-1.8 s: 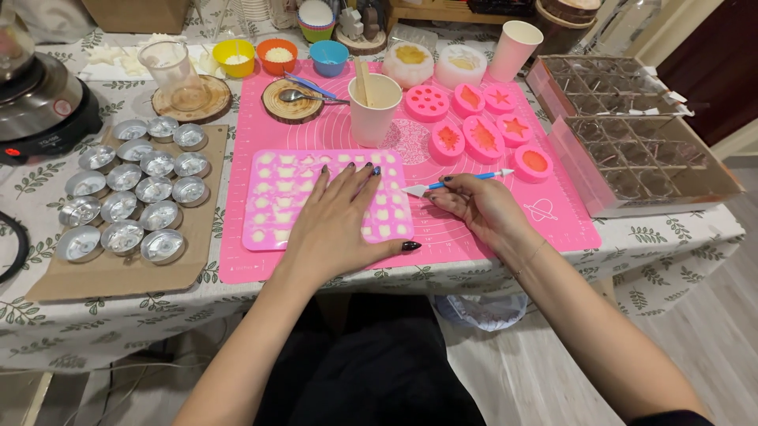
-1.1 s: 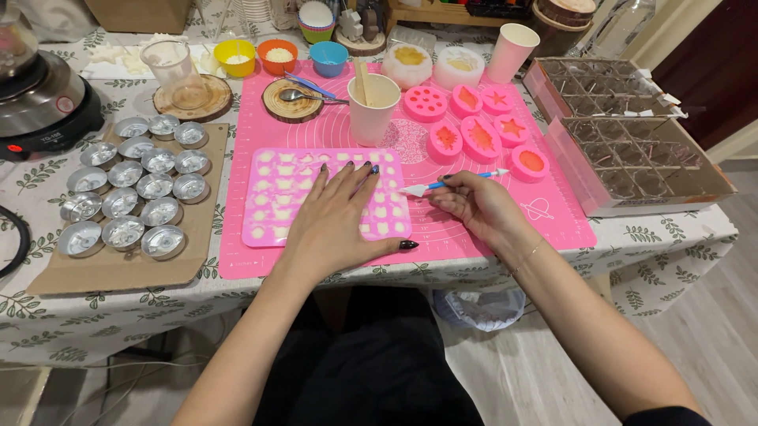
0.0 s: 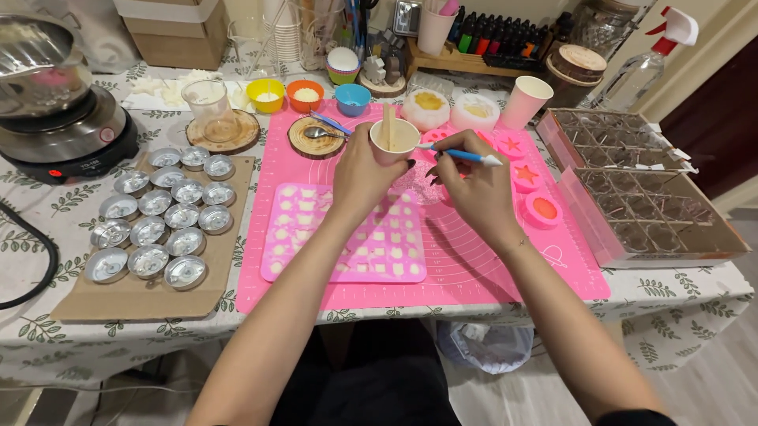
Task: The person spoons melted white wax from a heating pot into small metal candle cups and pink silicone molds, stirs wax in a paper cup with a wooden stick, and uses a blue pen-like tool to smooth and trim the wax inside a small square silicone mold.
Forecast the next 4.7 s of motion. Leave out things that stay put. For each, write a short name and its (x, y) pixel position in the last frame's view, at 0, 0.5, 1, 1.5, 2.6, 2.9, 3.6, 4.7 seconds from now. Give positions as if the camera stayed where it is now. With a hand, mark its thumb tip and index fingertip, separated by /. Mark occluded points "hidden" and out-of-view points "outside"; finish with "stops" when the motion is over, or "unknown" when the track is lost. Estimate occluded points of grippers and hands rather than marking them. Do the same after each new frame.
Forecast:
blue sculpting tool with white tips: (459, 154) (477, 158) (462, 202) (461, 192) (448, 192) (446, 194) (459, 196) (452, 197)
left hand: (407, 164)/(376, 128) (404, 164)/(373, 129) (382, 254)/(364, 181) (397, 242)/(373, 179) (354, 212)/(363, 197) stops
right hand: (442, 155)/(440, 150) (455, 162)/(446, 153) (451, 197)/(440, 206) (449, 188)/(439, 195) (444, 188)/(434, 191) (441, 191)/(432, 193) (452, 194)/(443, 194) (446, 193)/(435, 195)

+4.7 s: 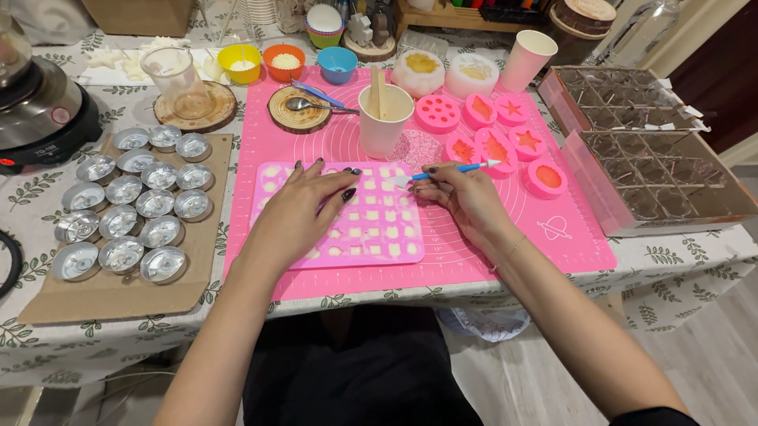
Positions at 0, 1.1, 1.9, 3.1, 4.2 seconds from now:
blue sculpting tool with white tips: (449, 172) (440, 174) (440, 174) (437, 184) (439, 194)
right hand: (442, 167)/(430, 170) (437, 172)/(422, 177) (439, 172)/(425, 177) (433, 182)/(418, 187) (434, 196)/(420, 200)

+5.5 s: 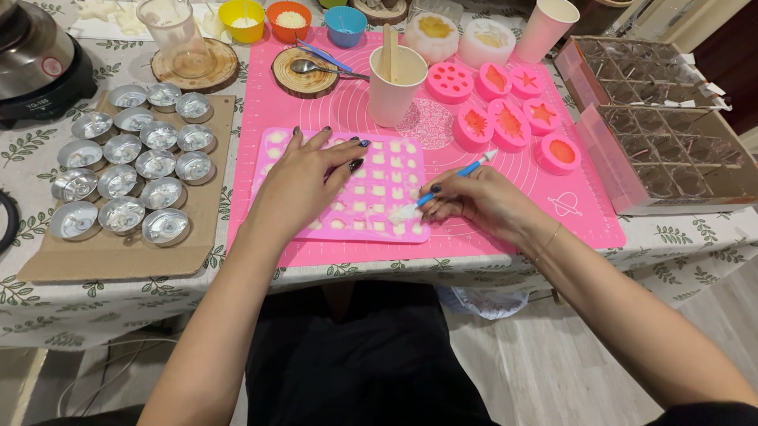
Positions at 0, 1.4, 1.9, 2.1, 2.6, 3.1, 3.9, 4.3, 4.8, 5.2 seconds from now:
blue sculpting tool with white tips: (449, 183) (458, 90) (449, 111) (452, 118) (460, 129) (487, 128) (447, 141) (418, 139) (394, 153) (385, 142)
pink multi-cavity silicone mold tray: (341, 183) (341, 183) (341, 183) (341, 183) (341, 183) (341, 183) (341, 183) (341, 183) (326, 188) (321, 188)
left hand: (350, 170)/(363, 150) (404, 114)/(374, 69) (403, 113)/(374, 72) (405, 111)/(373, 72) (409, 106)/(376, 71) (399, 112)/(369, 70) (299, 150)/(304, 107) (248, 152)/(243, 113) (241, 156)/(230, 116) (244, 158)/(232, 120)
right hand: (445, 184)/(428, 191) (442, 90)/(431, 82) (433, 106)/(424, 92) (438, 111)/(427, 98) (444, 119)/(434, 106) (466, 119)/(456, 108) (446, 138)/(432, 135) (417, 132)/(407, 136) (379, 165)/(373, 146) (387, 158)/(378, 148)

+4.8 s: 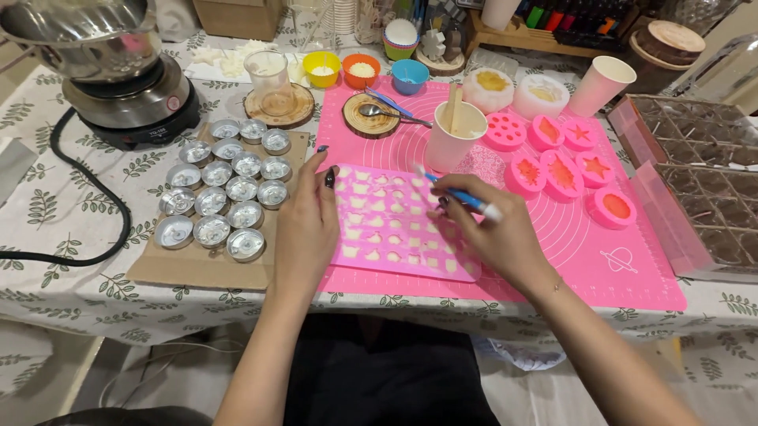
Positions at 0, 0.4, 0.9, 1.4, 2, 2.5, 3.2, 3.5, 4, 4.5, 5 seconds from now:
blue sculpting tool with white tips: (458, 195) (451, 185) (431, 174) (431, 176) (434, 180) (434, 181) (428, 187) (424, 190) (423, 189) stops
left hand: (326, 187)/(321, 154) (327, 189)/(322, 157) (332, 193)/(332, 161) stops
right hand: (444, 204)/(438, 187) (452, 199)/(444, 189) (433, 181)/(431, 168) (427, 185)/(429, 174) (427, 190)/(426, 178) (427, 189)/(426, 179) (422, 198)/(420, 185) (417, 198)/(417, 187) (416, 198)/(416, 187) stops

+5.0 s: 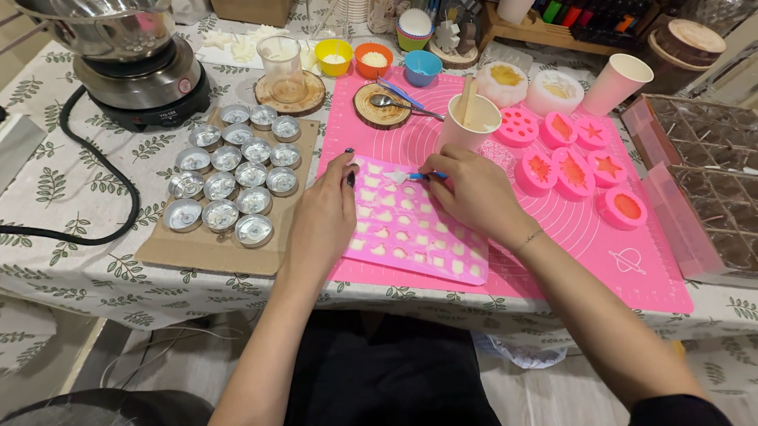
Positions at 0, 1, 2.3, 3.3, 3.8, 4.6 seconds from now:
blue sculpting tool with white tips: (438, 175) (439, 175) (434, 187) (437, 190) (438, 194) (445, 187)
right hand: (429, 187)/(427, 174) (430, 187)/(429, 176) (425, 198)/(424, 189) (428, 201)/(428, 190) (428, 202)/(427, 192) (432, 199)/(433, 189)

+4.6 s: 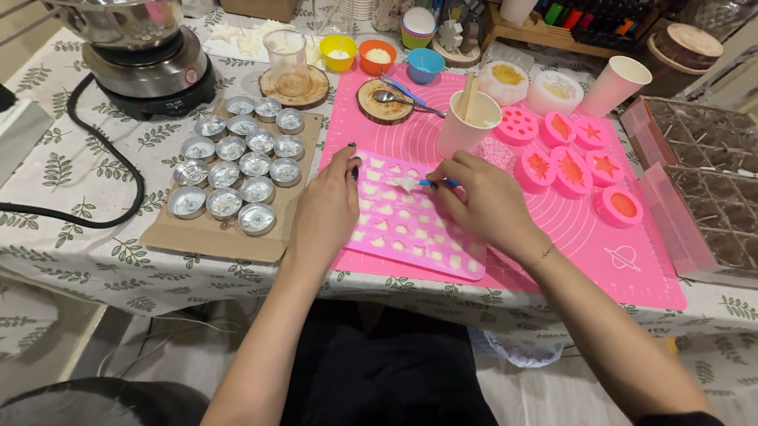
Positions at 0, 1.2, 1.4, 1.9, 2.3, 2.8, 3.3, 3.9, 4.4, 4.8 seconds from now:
blue sculpting tool with white tips: (447, 182) (432, 190) (429, 191) (427, 193) (458, 189) (459, 189) (456, 194) (493, 162) (518, 123) (515, 122)
left hand: (348, 176)/(349, 149) (347, 178)/(347, 150) (347, 178)/(347, 151) (348, 177)/(348, 151) (349, 177)/(349, 152) (350, 177)/(350, 150) (350, 179)/(350, 152) (386, 172)/(377, 137) (497, 140)/(449, 75) (488, 137)/(462, 106)
right hand: (433, 193)/(435, 184) (422, 201)/(423, 189) (421, 203)/(421, 190) (419, 205)/(420, 192) (446, 197)/(446, 186) (451, 199)/(448, 188) (448, 203)/(446, 191) (492, 165)/(481, 153) (532, 148)/(521, 119) (526, 160)/(516, 120)

